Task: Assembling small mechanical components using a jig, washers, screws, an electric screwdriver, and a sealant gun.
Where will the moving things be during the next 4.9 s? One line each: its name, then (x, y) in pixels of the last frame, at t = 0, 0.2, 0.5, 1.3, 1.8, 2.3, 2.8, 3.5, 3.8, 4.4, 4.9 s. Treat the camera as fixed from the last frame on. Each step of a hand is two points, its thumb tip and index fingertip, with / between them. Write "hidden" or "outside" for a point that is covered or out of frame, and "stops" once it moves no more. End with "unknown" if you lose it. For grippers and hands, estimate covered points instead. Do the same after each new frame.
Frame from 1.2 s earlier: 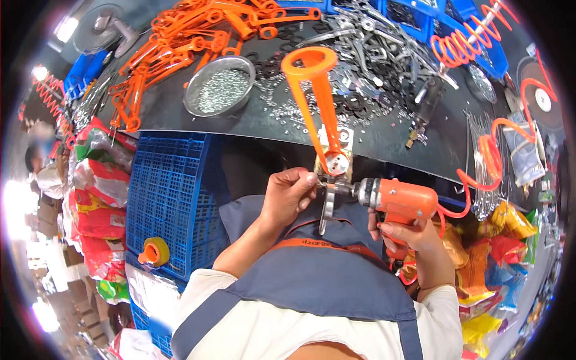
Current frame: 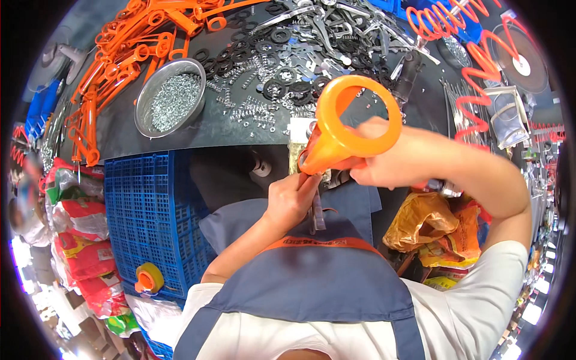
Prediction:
orange caulking gun with metal handle: (324, 148) (318, 140) (313, 143) (313, 143) (313, 143) (313, 143) (315, 141) (325, 138) (312, 132) (327, 142) (313, 144)
orange pistol-grip power screwdriver: (353, 157) (354, 151) (412, 173) (393, 196) (387, 196) (383, 202) (396, 206) (359, 162) (353, 145) (349, 159) (453, 144)
left hand: (313, 186)/(320, 173) (313, 181)/(318, 171) (262, 178)/(269, 174) (277, 185)/(289, 183) (277, 187)/(284, 185) (282, 182)/(288, 188) (286, 187)/(291, 179) (327, 174)/(308, 148) (323, 170)/(307, 145) (325, 174)/(308, 148) (188, 106)/(171, 94)
right hand: (365, 170)/(344, 160) (357, 167)/(353, 158) (398, 204)/(386, 168) (375, 223)/(364, 194) (371, 223)/(359, 197) (367, 227)/(356, 203) (376, 228)/(370, 206) (367, 188)/(368, 179) (360, 178)/(342, 156) (368, 179)/(367, 175) (454, 150)/(450, 140)

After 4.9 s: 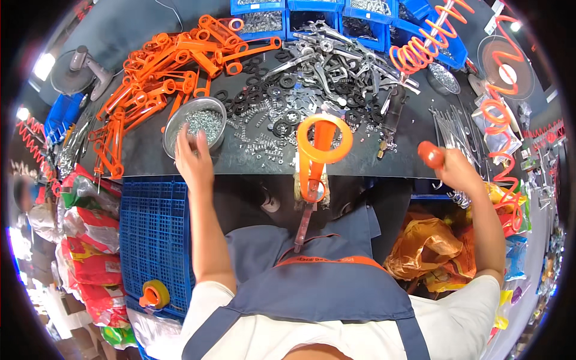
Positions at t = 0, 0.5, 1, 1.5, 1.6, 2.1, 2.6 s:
orange caulking gun with metal handle: (313, 171) (297, 165) (230, 181) (311, 165) (311, 163) (310, 161) (305, 156)
orange pistol-grip power screwdriver: (437, 160) (424, 150) stops
left hand: (212, 134)/(198, 124) (295, 174)/(313, 159) (180, 167)/(226, 140) (308, 177)/(318, 161) (308, 177)/(319, 161) (307, 174)/(319, 161) (314, 160)/(319, 157)
right hand: (439, 166)/(436, 158) (358, 192)/(359, 177) (317, 204)/(314, 220) (317, 164)/(322, 150) (317, 165)/(320, 150) (331, 146)/(332, 133) (387, 115)/(391, 113)

